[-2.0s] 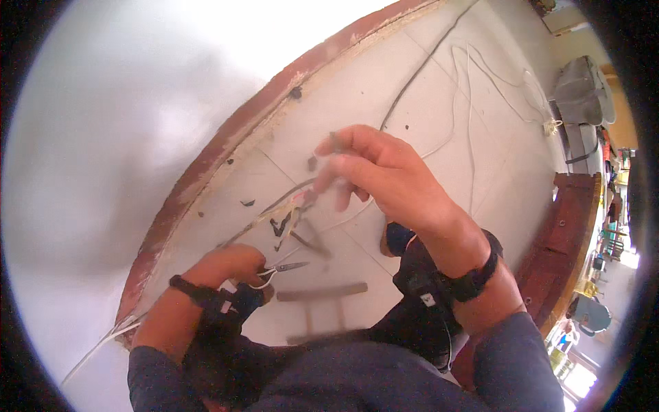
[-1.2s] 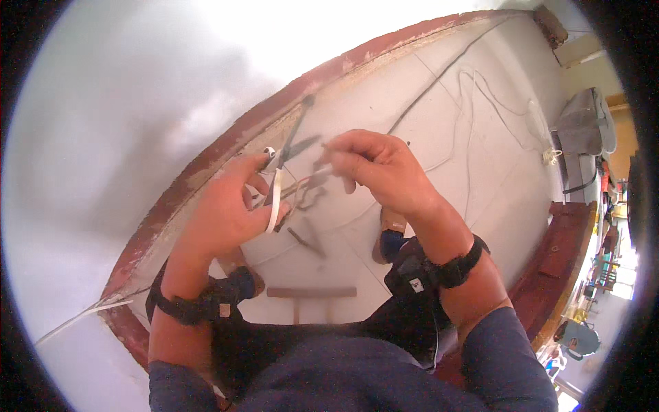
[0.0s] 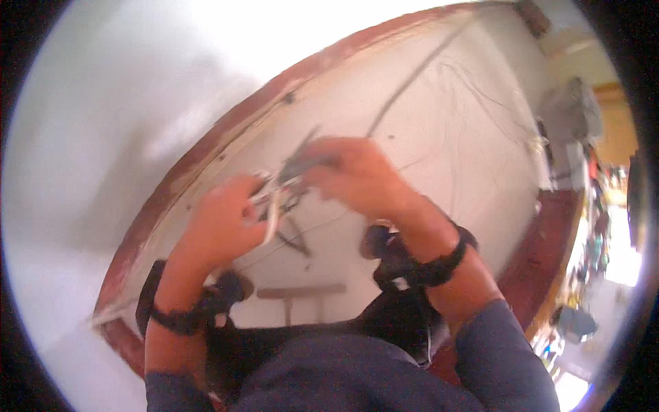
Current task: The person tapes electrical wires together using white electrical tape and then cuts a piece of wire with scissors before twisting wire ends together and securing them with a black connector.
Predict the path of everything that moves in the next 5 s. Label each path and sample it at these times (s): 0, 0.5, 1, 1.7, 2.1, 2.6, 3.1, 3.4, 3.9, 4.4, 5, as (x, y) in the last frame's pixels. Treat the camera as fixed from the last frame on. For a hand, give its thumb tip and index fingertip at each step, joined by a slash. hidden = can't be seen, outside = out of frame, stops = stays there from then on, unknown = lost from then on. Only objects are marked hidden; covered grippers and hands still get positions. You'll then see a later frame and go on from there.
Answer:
white-handled scissors: (282, 177) (250, 193) hidden hidden (271, 205) (283, 198) (283, 199) (283, 199) (283, 198) (283, 200) (284, 209)
electrical wires with white-taped splice: (297, 188) (280, 202) hidden hidden (293, 221) (296, 216) (297, 213) (297, 211) (297, 208) (298, 211) (301, 217)
left hand: (271, 220)/(254, 182) (259, 212)/(249, 179) (281, 223)/(289, 182) (267, 219)/(270, 184) (266, 246)/(256, 199) (271, 234)/(263, 196) (271, 232)/(265, 202) (276, 235)/(264, 198) (278, 238)/(265, 197) (277, 237)/(266, 206) (276, 244)/(271, 214)
right hand: (304, 172)/(301, 171) (294, 188)/(288, 178) (306, 192)/(303, 182) (280, 189)/(278, 178) (300, 196)/(294, 197) (312, 197)/(299, 189) (312, 194)/(302, 189) (312, 192)/(304, 186) (310, 195)/(315, 188) (315, 195)/(308, 185) (319, 210)/(313, 201)

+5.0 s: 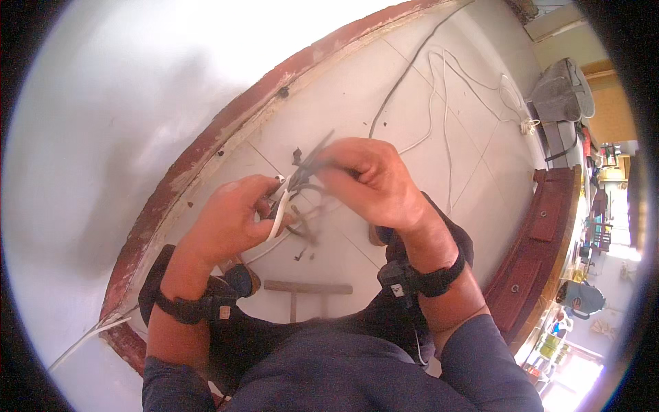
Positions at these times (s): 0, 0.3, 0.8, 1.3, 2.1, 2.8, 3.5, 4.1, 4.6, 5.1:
white-handled scissors: (290, 184) (291, 187) (249, 164) (234, 169) (243, 179) (246, 177) (248, 187) (238, 173) (253, 173) hidden
electrical wires with white-taped splice: (309, 182) (314, 186) (327, 210) (321, 189) (319, 188) (329, 193) (324, 184) (322, 189) (324, 186) (329, 175)
left hand: (284, 218)/(278, 190) (280, 221)/(277, 198) (262, 182)/(256, 167) (232, 191)/(210, 178) (230, 191)/(225, 182) (241, 190)/(234, 187) (244, 199)/(236, 192) (232, 182)/(231, 179) (239, 158)/(240, 152) (302, 225)/(299, 194)
right hand: (326, 174)/(320, 168) (334, 178)/(313, 170) (337, 174)/(310, 130) (334, 171)/(319, 133) (333, 168)/(318, 140) (350, 189)/(338, 156) (345, 181)/(334, 152) (346, 178)/(329, 150) (345, 171)/(330, 145) (340, 150)/(328, 126)

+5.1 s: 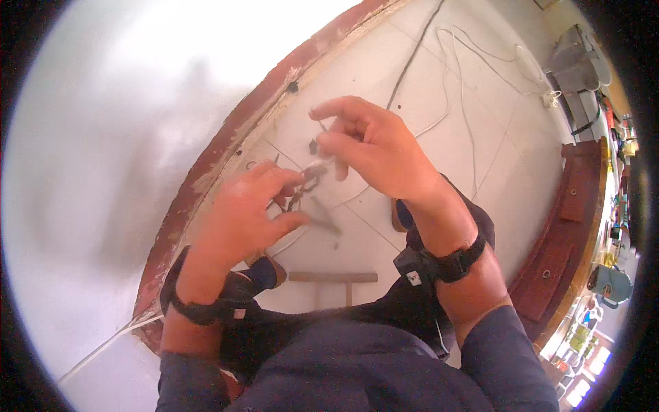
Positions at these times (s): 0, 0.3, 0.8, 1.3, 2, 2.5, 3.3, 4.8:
electrical wires with white-taped splice: (321, 165) (319, 162) (315, 158) (316, 152) (317, 150) (318, 152) (281, 169) (283, 170)
left hand: (303, 216)/(297, 187) (297, 190)/(294, 177) (269, 180)/(266, 177) (246, 160)/(250, 161) (238, 155)/(246, 152) (253, 160)/(259, 156) (256, 134)/(254, 120) (262, 151)/(261, 145)
right hand: (326, 138)/(316, 117) (325, 136)/(317, 118) (332, 131)/(325, 115) (336, 125)/(330, 111) (336, 123)/(329, 108) (335, 125)/(328, 110) (284, 184)/(281, 163) (288, 164)/(273, 161)

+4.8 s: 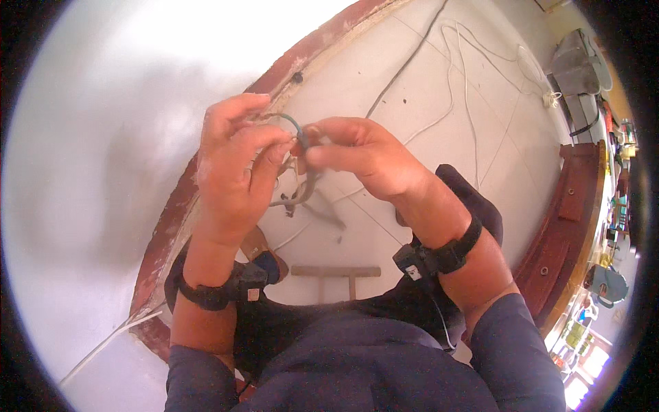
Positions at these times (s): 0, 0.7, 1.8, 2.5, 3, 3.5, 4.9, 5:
electrical wires with white-taped splice: (304, 160) (296, 163) (321, 154) (319, 170) (318, 172) stops
left hand: (283, 138)/(283, 132) (285, 139)/(295, 127) (283, 149)/(287, 146) (308, 168)/(306, 149) (312, 171)/(306, 147) (310, 166)/(302, 150) (287, 162)/(291, 156) (287, 161)/(290, 153)
right hand: (309, 153)/(291, 149) (304, 159)/(294, 152) (342, 130)/(331, 119) (330, 151)/(325, 145) (333, 161)/(326, 158) (320, 162)/(318, 163) (321, 162)/(324, 162) (322, 162)/(325, 162)

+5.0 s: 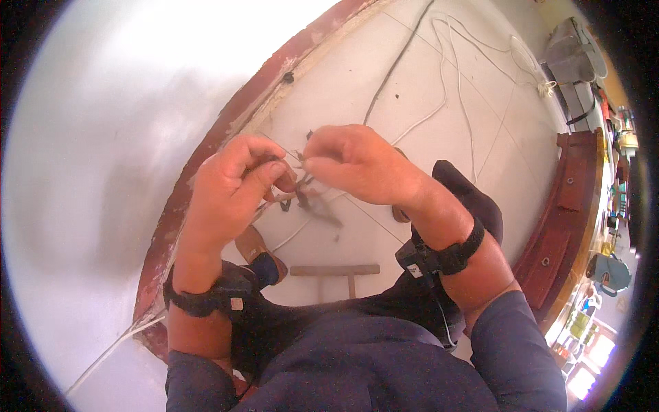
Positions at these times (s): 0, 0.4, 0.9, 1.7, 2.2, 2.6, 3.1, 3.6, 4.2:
electrical wires with white-taped splice: (303, 175) (302, 180) (302, 184) (292, 185) (292, 181) (297, 179) (297, 183) (300, 181) (294, 182)
left hand: (276, 162)/(278, 155) (291, 174)/(294, 162) (291, 178)/(293, 160) (281, 160)/(283, 161) (271, 152)/(276, 155) (261, 159)/(268, 155) (284, 168)/(289, 159) (282, 170)/(289, 175) (283, 161)/(283, 162)
right hand: (310, 162)/(314, 162) (309, 168)/(310, 165) (306, 175)/(305, 172) (303, 178)/(300, 179) (303, 171)/(310, 172) (316, 163)/(320, 168) (314, 173)/(316, 177) (318, 169)/(320, 166) (300, 166)/(298, 162)

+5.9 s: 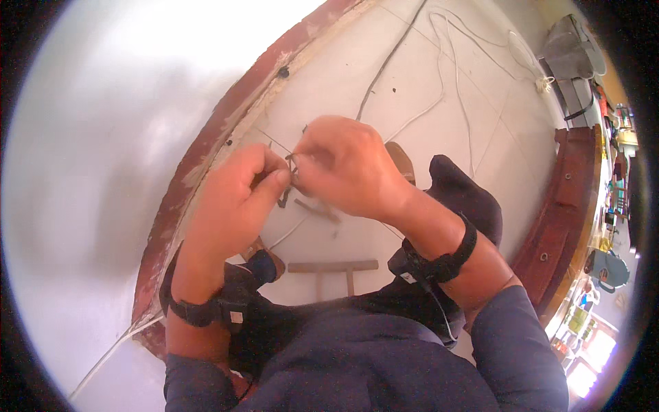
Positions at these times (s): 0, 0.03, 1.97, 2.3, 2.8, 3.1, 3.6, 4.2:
electrical wires with white-taped splice: (291, 172) (291, 172) (290, 175) (290, 172) (296, 184) stops
left hand: (278, 172)/(274, 176) (279, 173)/(275, 178) (275, 160)/(278, 165) (280, 161)/(287, 180) (288, 177)/(285, 170) (288, 176)/(285, 170) (287, 169)/(282, 175) (288, 170)/(282, 167)
right hand: (302, 159)/(312, 157) (302, 158)/(312, 157) (303, 165)/(308, 153) (304, 166)/(309, 159) (309, 176)/(312, 165) (313, 181)/(313, 180) (313, 178)/(314, 176) (306, 178)/(306, 183)

